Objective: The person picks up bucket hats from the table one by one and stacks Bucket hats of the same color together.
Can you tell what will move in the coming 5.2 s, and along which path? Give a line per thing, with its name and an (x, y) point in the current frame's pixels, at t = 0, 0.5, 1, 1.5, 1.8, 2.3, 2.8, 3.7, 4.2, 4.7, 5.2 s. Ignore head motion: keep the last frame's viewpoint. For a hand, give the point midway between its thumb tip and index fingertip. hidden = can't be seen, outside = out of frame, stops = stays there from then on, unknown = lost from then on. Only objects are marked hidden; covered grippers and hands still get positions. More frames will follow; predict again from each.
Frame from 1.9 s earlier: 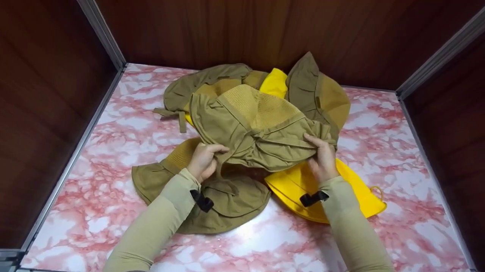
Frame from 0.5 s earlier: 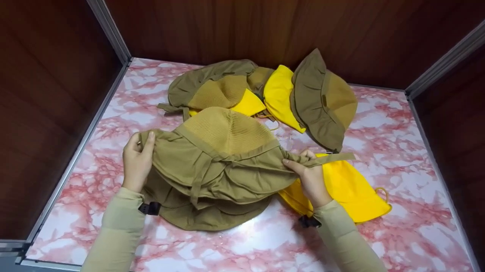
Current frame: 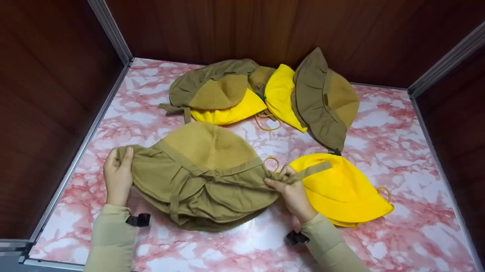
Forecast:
olive bucket hat with ribbon ties: (203, 171) (203, 182) (208, 184) (210, 184) (208, 180) (206, 174) (199, 172) stops
left hand: (136, 148) (141, 161) (170, 152) (227, 169) (223, 164) (215, 158) (215, 157) (241, 113) (261, 119) (280, 126) (281, 117)
right hand: (276, 178) (264, 185) (277, 171) (297, 154) (306, 150) (341, 127) (364, 118) (355, 130) (346, 123) unknown

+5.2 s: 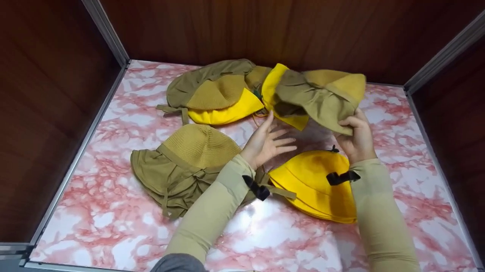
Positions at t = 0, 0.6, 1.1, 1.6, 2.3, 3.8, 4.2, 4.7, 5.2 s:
olive bucket hat with brown label: (324, 97) (303, 100) (295, 102) (280, 101) (291, 112) (278, 116) (263, 131) (233, 142) (203, 157)
left hand: (278, 115) (281, 107) (280, 115) (277, 119) (283, 126) (228, 114) (195, 114) (163, 125) (135, 139)
right hand: (343, 107) (334, 118) (341, 118) (330, 117) (322, 122) (336, 120) (324, 127) (301, 143) (274, 161)

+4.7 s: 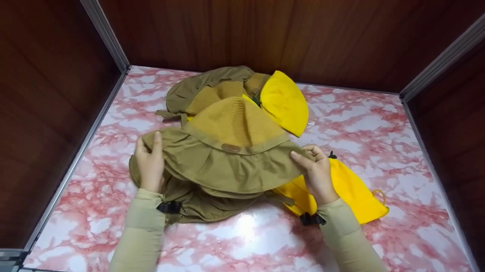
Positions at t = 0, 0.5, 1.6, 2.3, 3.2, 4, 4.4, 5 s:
olive bucket hat with brown label: (231, 147) (202, 163) (197, 169) stops
left hand: (162, 131) (134, 144) (133, 153) (139, 138) (233, 137) (261, 104) (269, 110) (272, 120)
right hand: (299, 149) (272, 166) (260, 172) (270, 162) (321, 117) (318, 118) (309, 124) (301, 122)

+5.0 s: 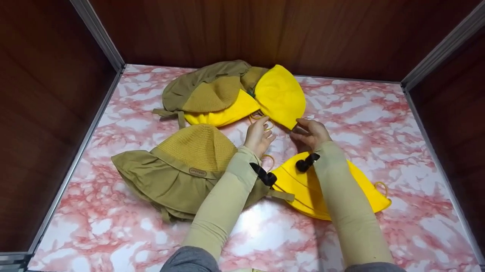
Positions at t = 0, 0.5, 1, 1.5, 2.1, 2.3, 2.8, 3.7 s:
yellow bucket hat with green sprout: (281, 96) (281, 95) (288, 108) (289, 116) (294, 119) (295, 117) stops
left hand: (270, 115) (279, 119) (285, 122) (282, 124) (283, 123) (280, 123) (272, 123) (270, 116)
right hand: (301, 116) (297, 114) (290, 125) (282, 134) (306, 123) (313, 120) (316, 121) (306, 131)

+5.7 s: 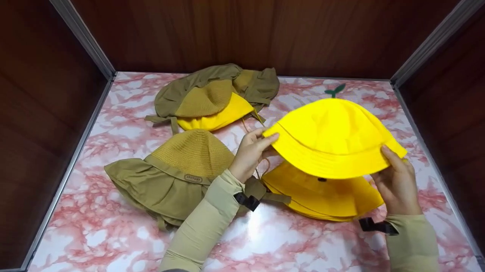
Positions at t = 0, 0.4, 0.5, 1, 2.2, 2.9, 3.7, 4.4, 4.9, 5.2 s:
yellow bucket hat with green sprout: (335, 138) (335, 159) (334, 165) (326, 175) (322, 179) (320, 180) (316, 175) stops
left hand: (282, 130) (286, 150) (287, 154) (284, 160) (286, 167) (306, 179) unknown

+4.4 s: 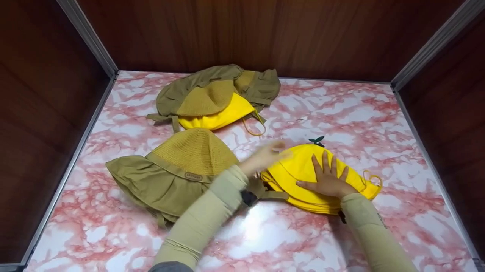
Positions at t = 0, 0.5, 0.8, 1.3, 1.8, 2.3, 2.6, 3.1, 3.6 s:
olive bucket hat with woven crown: (199, 91) (199, 91) (200, 90) (201, 90) (204, 92) (211, 93) (221, 99) (242, 111) (253, 115)
left hand: (291, 145) (220, 99) (201, 98) (200, 102) (207, 101) (221, 93) (245, 99) (273, 114) (282, 123)

